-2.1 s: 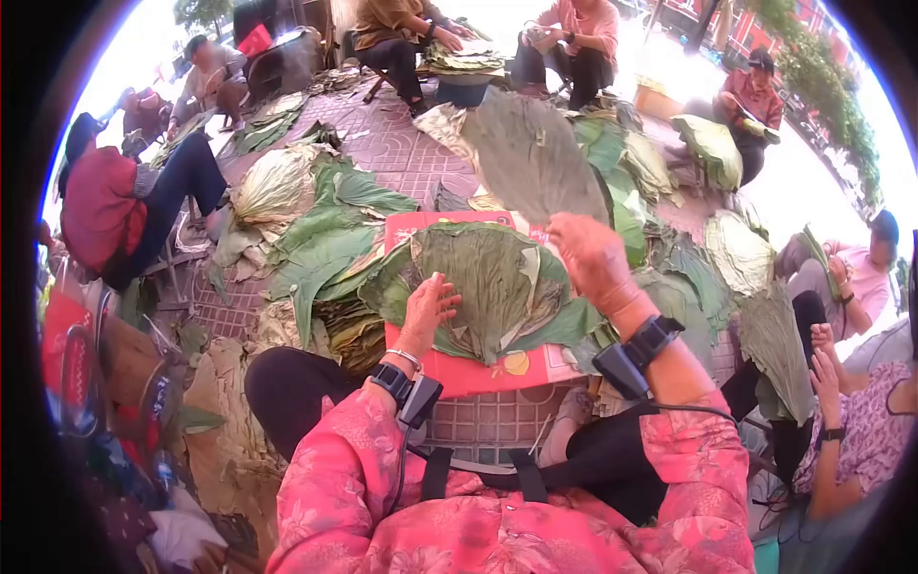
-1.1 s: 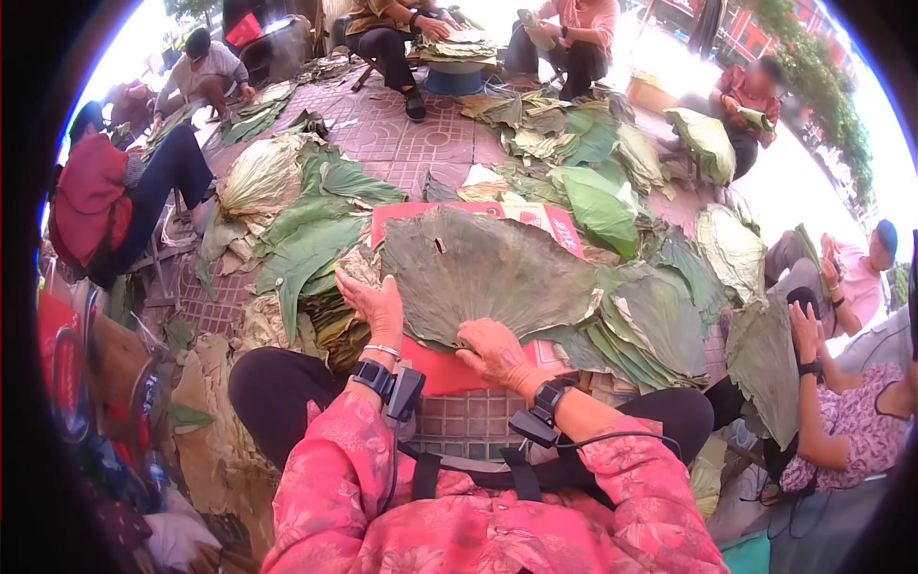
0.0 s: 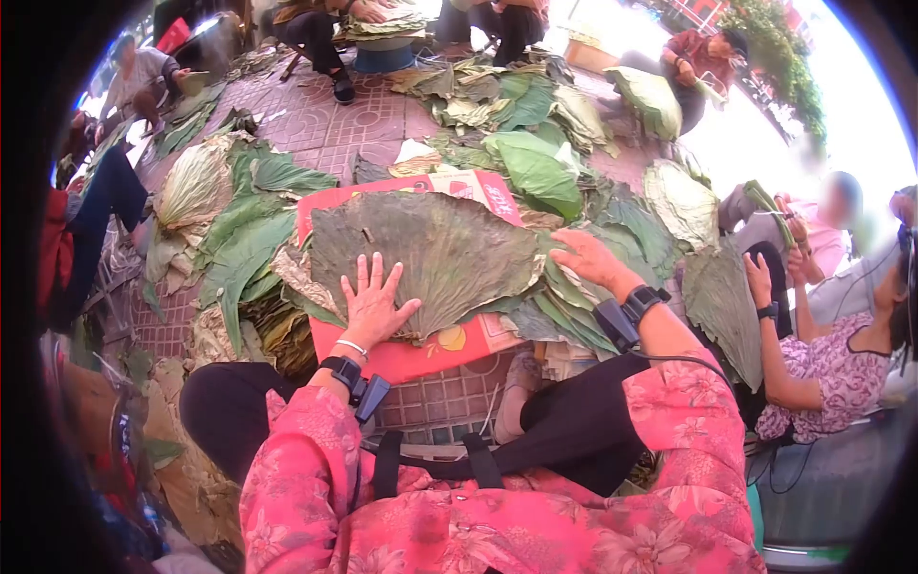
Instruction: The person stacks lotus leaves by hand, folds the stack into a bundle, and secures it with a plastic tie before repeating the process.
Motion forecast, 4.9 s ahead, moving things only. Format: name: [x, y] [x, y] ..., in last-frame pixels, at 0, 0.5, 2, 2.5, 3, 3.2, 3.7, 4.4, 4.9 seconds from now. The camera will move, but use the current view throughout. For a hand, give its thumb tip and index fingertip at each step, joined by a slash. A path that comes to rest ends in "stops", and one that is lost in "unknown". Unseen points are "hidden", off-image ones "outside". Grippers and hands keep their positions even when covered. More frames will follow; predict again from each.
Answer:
gray-green lotus leaf: [614, 258] [618, 281] [406, 257] [406, 258] [411, 257] [398, 262] [411, 253] stops
right hand: [551, 257]/[552, 235] [645, 347]/[642, 323] [420, 337]/[413, 318] [495, 268]/[510, 254] [508, 261]/[520, 240] [460, 248]/[470, 214] [383, 297]/[388, 261] unknown

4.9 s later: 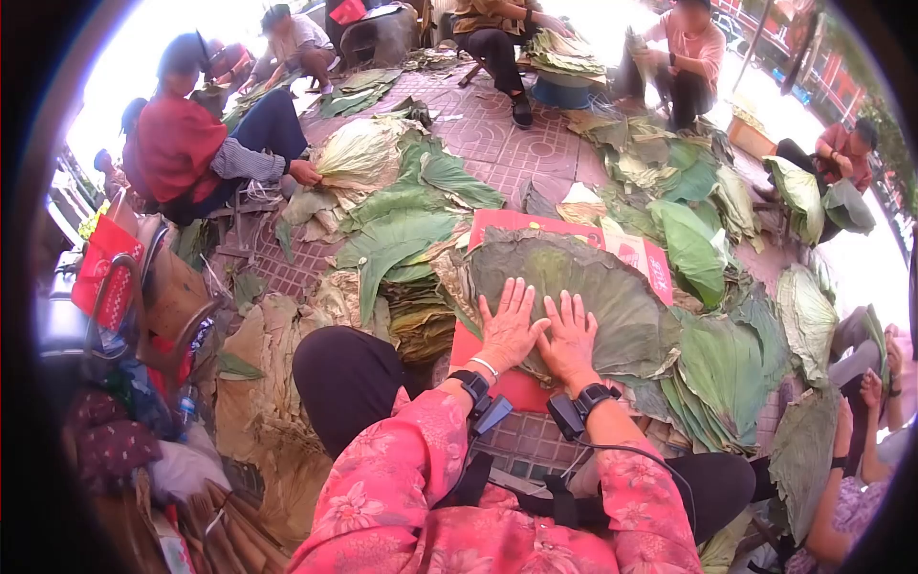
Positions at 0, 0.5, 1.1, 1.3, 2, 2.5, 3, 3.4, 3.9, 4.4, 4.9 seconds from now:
stack of lotus leaves: [559, 301] [559, 301] [559, 301] [559, 301] [559, 301] [570, 311] [561, 304] [553, 288] [541, 290] [533, 287] [526, 290]
left hand: [546, 323]/[531, 286] [501, 308]/[474, 293] [561, 327]/[547, 294] [561, 337]/[548, 299] [562, 338]/[549, 298] unknown
right hand: [536, 333]/[550, 299] [533, 330]/[551, 299] [546, 329]/[554, 300] [591, 328]/[604, 301] [665, 356]/[661, 355] [642, 350]/[639, 349] [645, 328]/[648, 326] [599, 345]/[602, 319] [581, 364]/[577, 331] [565, 366]/[569, 337] [574, 301]/[589, 274]

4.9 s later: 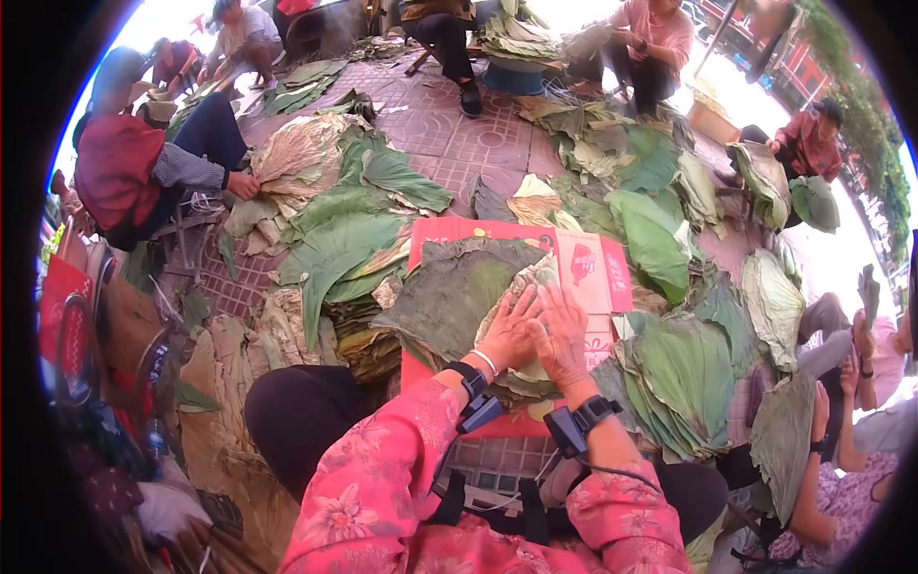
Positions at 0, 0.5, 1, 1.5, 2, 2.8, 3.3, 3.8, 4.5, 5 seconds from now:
stack of lotus leaves: [476, 304] [477, 305] [482, 315] [475, 314] [476, 316] [510, 310] [510, 318] [512, 315] [509, 309] [507, 309]
left hand: [544, 340]/[552, 305] [539, 381]/[535, 322] [534, 383]/[532, 329] [484, 319]/[492, 308] [417, 319]/[415, 333] [491, 340]/[498, 324] [499, 338]/[497, 325] [499, 345]/[499, 329] [505, 334]/[496, 300] [507, 340]/[505, 307]
right hand: [529, 323]/[545, 289] [523, 299]/[534, 275] [520, 345]/[533, 313] [482, 339]/[500, 306] unknown

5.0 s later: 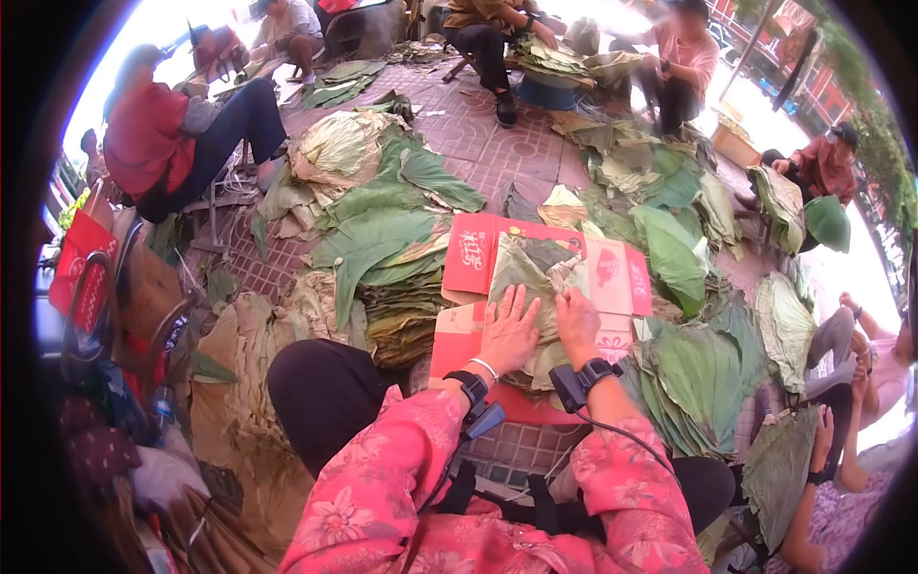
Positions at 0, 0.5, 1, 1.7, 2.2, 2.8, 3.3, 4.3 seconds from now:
stack of lotus leaves: [538, 301] [540, 298] [542, 297] [545, 312] [542, 312] [568, 312] [541, 326] [545, 315]
left hand: [535, 331]/[535, 299] [536, 328]/[533, 295] [537, 337]/[536, 306] [536, 332]/[535, 300] [500, 321]/[481, 300] [571, 345]/[564, 317] [542, 334]/[545, 325] [546, 309]/[535, 273]
right hand: [560, 299]/[566, 299] [519, 304]/[527, 278] [498, 287]/[504, 262] [596, 275]/[583, 259] [560, 307]/[551, 292] [584, 318]/[562, 312] [573, 328]/[546, 322] [557, 333]/[568, 327]

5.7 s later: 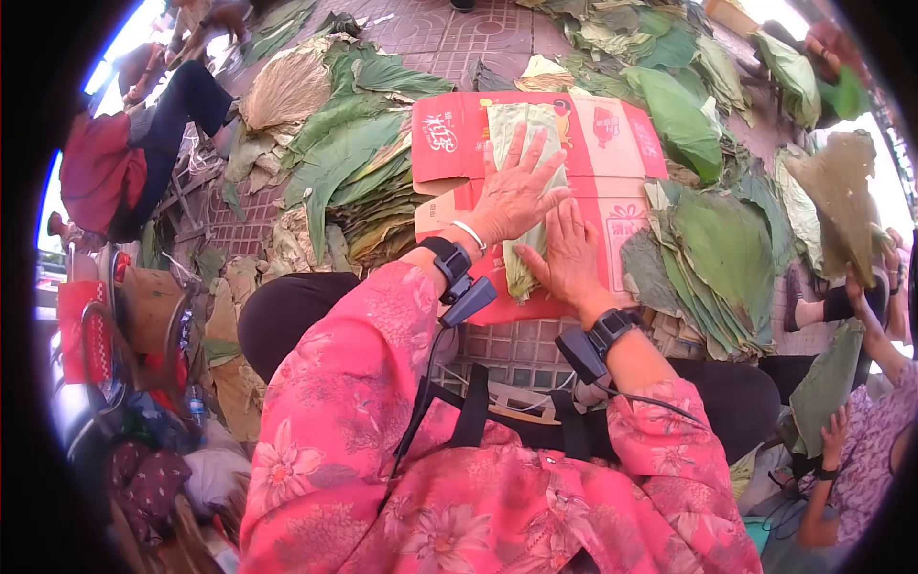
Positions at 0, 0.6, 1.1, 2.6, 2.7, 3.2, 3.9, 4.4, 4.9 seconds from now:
stack of lotus leaves: [526, 194] [529, 200] [534, 201] [540, 195] [544, 192] [557, 219] [540, 213] [546, 220] [539, 221]
white plastic tie: hidden [558, 392] [564, 379] [527, 324] [526, 327] [404, 286] [435, 245] [519, 214] [529, 217]
left hand: [566, 194]/[560, 151] [534, 217]/[526, 191] [530, 206]/[525, 191] [536, 211]/[505, 193] [538, 205]/[519, 191] [541, 243]/[547, 208] [534, 238]/[537, 210] [536, 232]/[505, 179] [524, 213]/[537, 199]
right hand: [520, 249]/[554, 201] [561, 272]/[566, 246] [567, 386]/[565, 380] [541, 330]/[547, 326] [541, 333]/[548, 330] [581, 256]/[572, 256] [599, 254]/[595, 260] [566, 223]/[572, 220] [527, 223]/[529, 220]

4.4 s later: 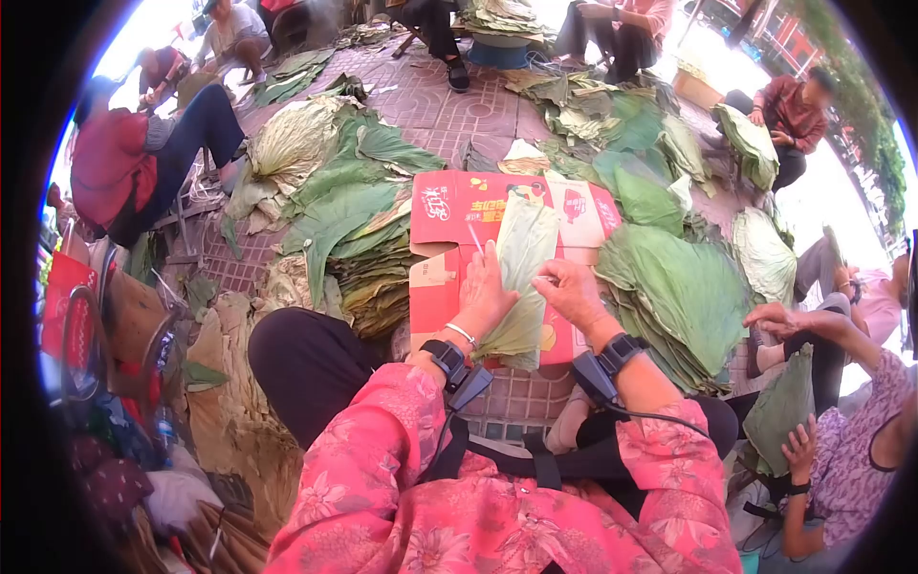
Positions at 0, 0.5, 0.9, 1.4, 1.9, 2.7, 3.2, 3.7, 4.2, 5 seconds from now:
white plastic tie: [502, 273] [509, 276] [508, 264] [519, 264] [505, 268] [524, 284] [521, 276] [520, 284] [521, 284] [530, 270]
left hand: [513, 292]/[491, 246] [505, 274]/[516, 263] [520, 278]/[516, 270] [528, 276]/[523, 280] [517, 269]/[523, 269] [527, 280]/[530, 271] [525, 280]/[522, 277] [511, 288]/[505, 286] [531, 295]/[527, 293] [532, 288]/[528, 284]
right hand: [539, 282]/[543, 280] [506, 284]/[507, 282] [520, 281]/[515, 276] [519, 247]/[506, 233] [533, 270]/[530, 271] [533, 283]/[526, 277] [538, 274]/[535, 271] [538, 284]/[543, 283] [537, 285]/[541, 283] [528, 277]/[529, 268]

